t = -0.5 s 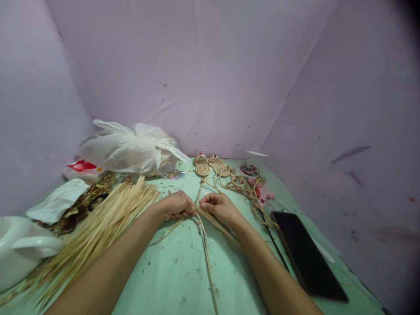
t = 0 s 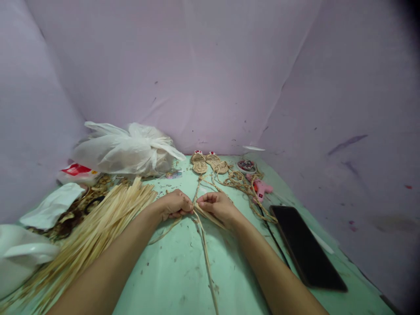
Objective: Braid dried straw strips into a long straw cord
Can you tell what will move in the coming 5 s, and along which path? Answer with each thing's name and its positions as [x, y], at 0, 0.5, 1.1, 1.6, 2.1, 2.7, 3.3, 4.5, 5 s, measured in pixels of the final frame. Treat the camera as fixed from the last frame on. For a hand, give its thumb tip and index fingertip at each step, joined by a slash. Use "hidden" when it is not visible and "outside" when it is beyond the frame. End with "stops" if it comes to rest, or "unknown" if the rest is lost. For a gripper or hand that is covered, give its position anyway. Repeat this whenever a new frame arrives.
dried straw strip: [217, 222] [204, 224] [224, 248] [190, 256] [181, 257] [177, 262] [175, 263] hidden hidden
right hand: [199, 206]/[199, 204] [197, 209]/[197, 214] [199, 212]/[201, 216] [199, 223]/[196, 226] [206, 224]/[191, 221] [207, 220]/[194, 218] [194, 222]/[192, 213] [195, 208]/[197, 212] [194, 208]/[194, 212]

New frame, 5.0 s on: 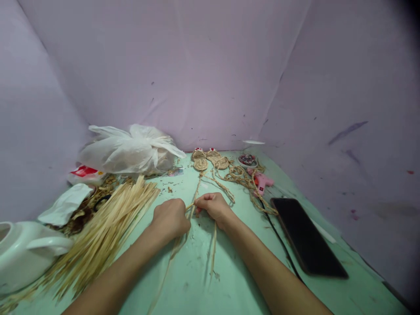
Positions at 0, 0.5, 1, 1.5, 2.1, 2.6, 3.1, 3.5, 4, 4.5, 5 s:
left hand: [178, 220]/[178, 222] [188, 210]/[188, 215] [194, 207]/[191, 205] [193, 210]/[189, 208] [195, 213]/[193, 219] [198, 201]/[199, 208] [196, 206]/[195, 209] [195, 207]/[198, 211] [196, 209]/[196, 210] [197, 208]/[195, 210] [196, 212]/[196, 217]
right hand: [195, 203]/[194, 207] [196, 204]/[195, 206] [197, 205]/[194, 207] [194, 203]/[195, 206] [196, 204]/[195, 204] [196, 202]/[198, 208] [200, 204]/[195, 207] [203, 211]/[202, 209] unknown

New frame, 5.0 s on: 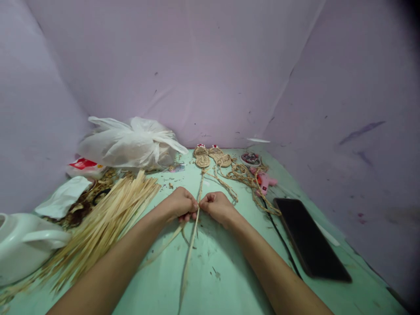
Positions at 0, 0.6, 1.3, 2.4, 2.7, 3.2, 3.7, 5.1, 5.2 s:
left hand: [198, 210]/[198, 215] [195, 209]/[196, 213] [204, 211]/[204, 209] [200, 210]/[200, 210] [198, 209]/[195, 208] [199, 211]/[198, 213] [201, 210]/[198, 212] [208, 228]/[209, 224] [210, 221]/[208, 223]
right hand: [203, 207]/[201, 209] [203, 208]/[199, 208] [202, 205]/[204, 207] [194, 242]/[190, 241] [218, 195]/[217, 197] [203, 213]/[203, 213] [212, 220]/[208, 220] [205, 210]/[201, 207] [204, 210]/[202, 206]

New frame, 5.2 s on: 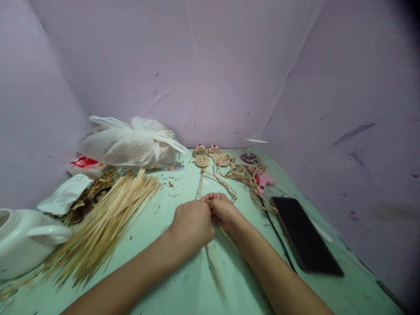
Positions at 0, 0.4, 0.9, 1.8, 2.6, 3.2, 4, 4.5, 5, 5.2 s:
dried straw strip: hidden hidden hidden hidden hidden hidden hidden hidden [126, 223] [164, 233]
left hand: [209, 218]/[207, 220] [203, 205]/[201, 211] [198, 209]/[197, 212] [200, 207]/[197, 209] [199, 208]/[194, 210] [199, 209]/[196, 210] [193, 209]/[192, 215] [145, 181]/[146, 181] [158, 192]/[159, 194] [185, 213]/[185, 217]
right hand: [203, 208]/[201, 204] [200, 207]/[202, 206] [208, 211]/[206, 211] unknown

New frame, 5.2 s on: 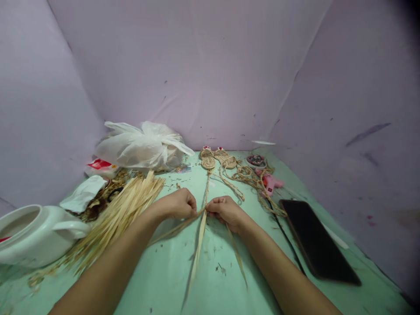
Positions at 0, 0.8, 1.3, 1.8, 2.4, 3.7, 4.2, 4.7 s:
dried straw strip: [172, 232] [181, 227] [204, 257] [187, 256] [194, 257] [232, 239] [232, 239] [237, 246]
left hand: [192, 214]/[192, 217] [198, 211]/[198, 216] [205, 210]/[202, 216] [201, 208]/[198, 212] [204, 208]/[201, 216] [211, 210]/[207, 213] [206, 209]/[200, 211] [206, 209]/[202, 211]

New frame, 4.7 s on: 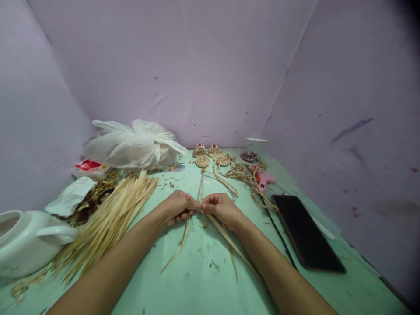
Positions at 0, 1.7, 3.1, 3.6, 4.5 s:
left hand: [199, 207]/[196, 210] [197, 210]/[197, 211] [198, 218]/[197, 222] [198, 210]/[197, 215] [197, 214]/[194, 214]
right hand: [201, 208]/[201, 211] [198, 221]/[200, 226] [200, 213]/[198, 211] [197, 209]/[200, 214] [198, 231]/[195, 227]

